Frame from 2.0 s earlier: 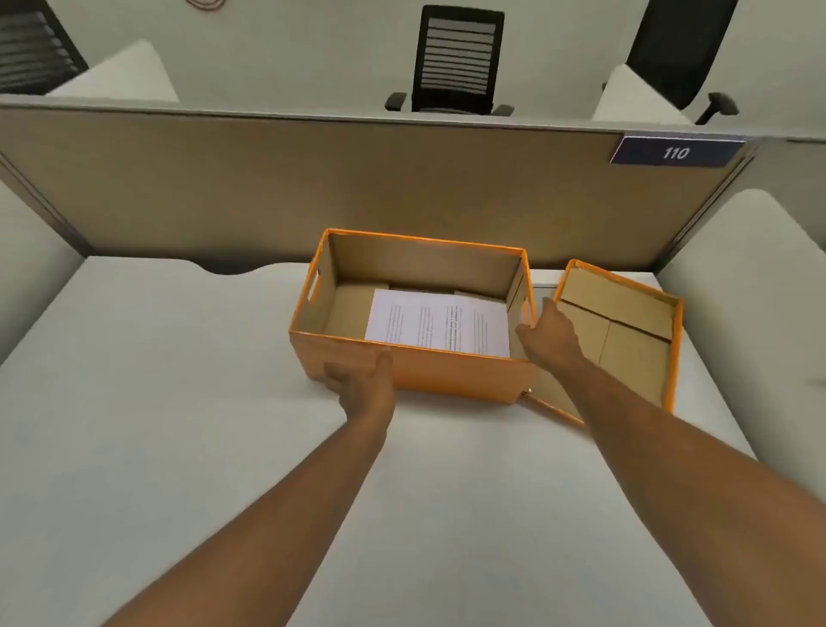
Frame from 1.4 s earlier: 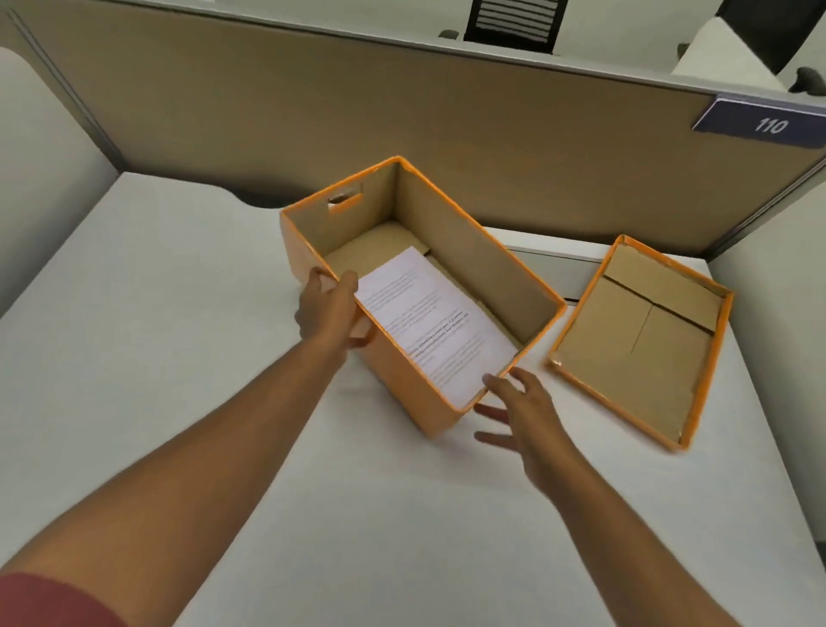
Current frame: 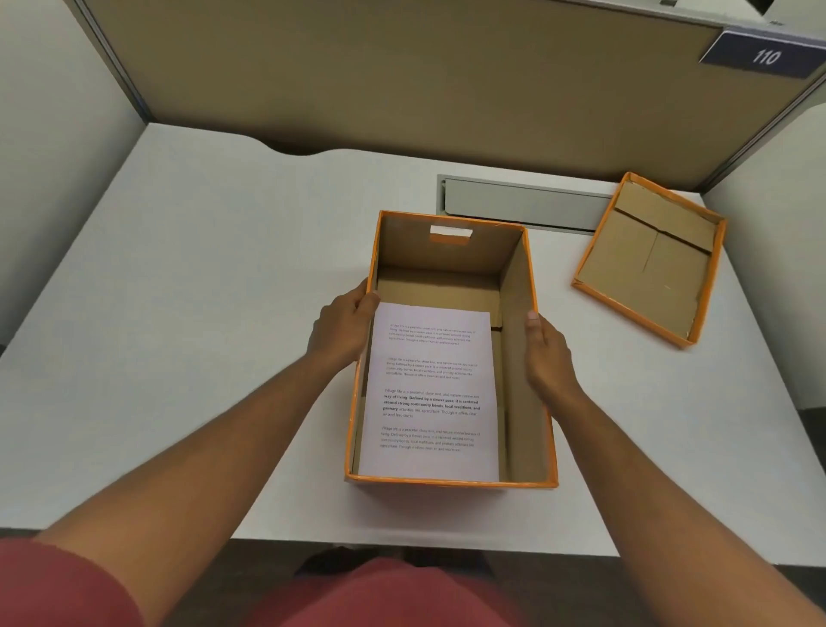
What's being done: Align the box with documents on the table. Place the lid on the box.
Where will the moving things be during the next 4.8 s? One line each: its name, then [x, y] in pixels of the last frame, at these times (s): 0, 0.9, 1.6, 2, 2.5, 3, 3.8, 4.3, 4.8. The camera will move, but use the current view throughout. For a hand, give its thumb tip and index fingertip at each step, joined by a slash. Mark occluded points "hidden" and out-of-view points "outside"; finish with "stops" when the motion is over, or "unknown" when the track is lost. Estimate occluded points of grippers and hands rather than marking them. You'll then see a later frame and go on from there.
orange cardboard box with documents: [449, 352] [445, 385] [430, 374] stops
orange box lid: [652, 259] [652, 259] [652, 259] [648, 256] [653, 335] [644, 348] [633, 281] [571, 292] [459, 318]
left hand: [372, 288]/[376, 297] [364, 317]/[370, 323] [456, 308]/[436, 273] [618, 348]/[612, 314] [637, 381]/[617, 353] [655, 397]/[610, 374] [727, 322]/[689, 309] [601, 326]/[575, 289] [408, 344]/[361, 317]
right hand: [533, 312]/[532, 311] [528, 342]/[527, 337] [587, 315]/[578, 309] [638, 335]/[640, 311] [655, 454]/[649, 414] [724, 386]/[734, 386] [766, 310]/[732, 294] [673, 341]/[641, 345] [572, 343]/[564, 325]

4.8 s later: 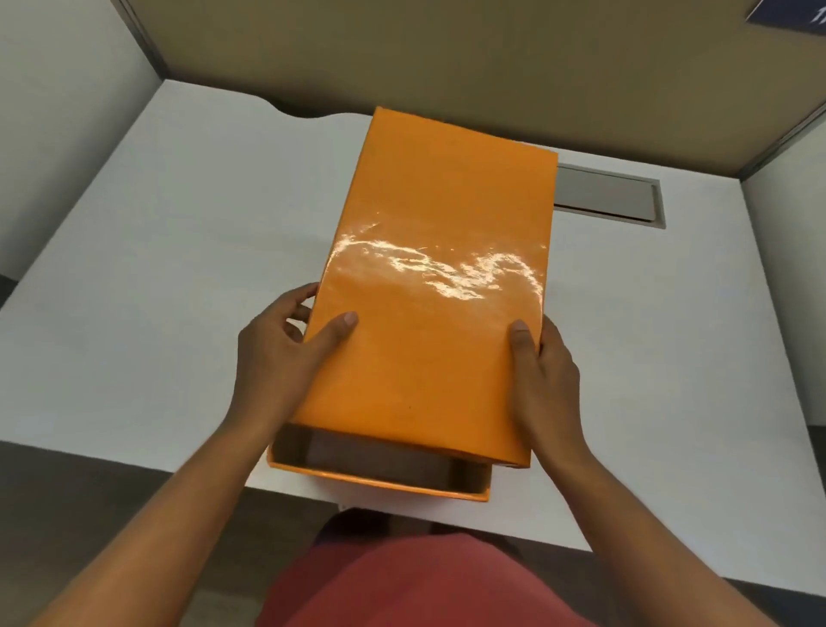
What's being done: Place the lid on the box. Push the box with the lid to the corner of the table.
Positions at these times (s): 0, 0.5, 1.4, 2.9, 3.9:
orange cardboard box with documents: [381, 465] [381, 465] hidden [394, 353] [265, 291]
orange box lid: [432, 291] [413, 320] [410, 339] [405, 341] [325, 292]
left hand: [347, 306]/[313, 276] [323, 336]/[301, 308] [331, 325]/[294, 282] [357, 305]/[353, 303] [244, 242]/[252, 245]
right hand: [525, 321]/[527, 303] [493, 344]/[492, 341] [483, 345]/[522, 312] [462, 323]/[475, 325] [350, 272]/[377, 278]

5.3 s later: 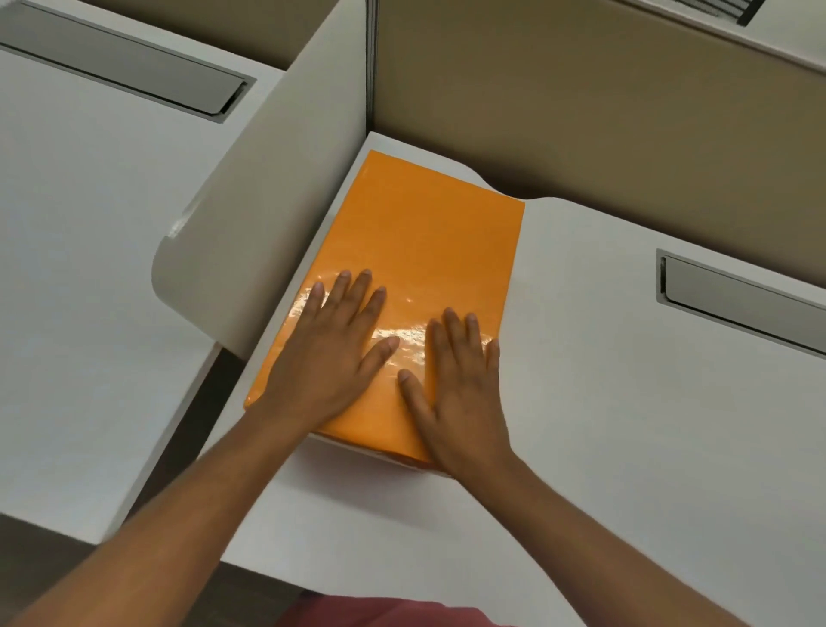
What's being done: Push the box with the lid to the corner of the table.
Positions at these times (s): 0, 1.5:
orange cardboard box with documents: [390, 330] [400, 225]
orange box lid: [398, 304] [412, 161]
left hand: [393, 338]/[377, 288] [405, 178]/[391, 153]
right hand: [409, 368]/[438, 320] [429, 185]/[450, 154]

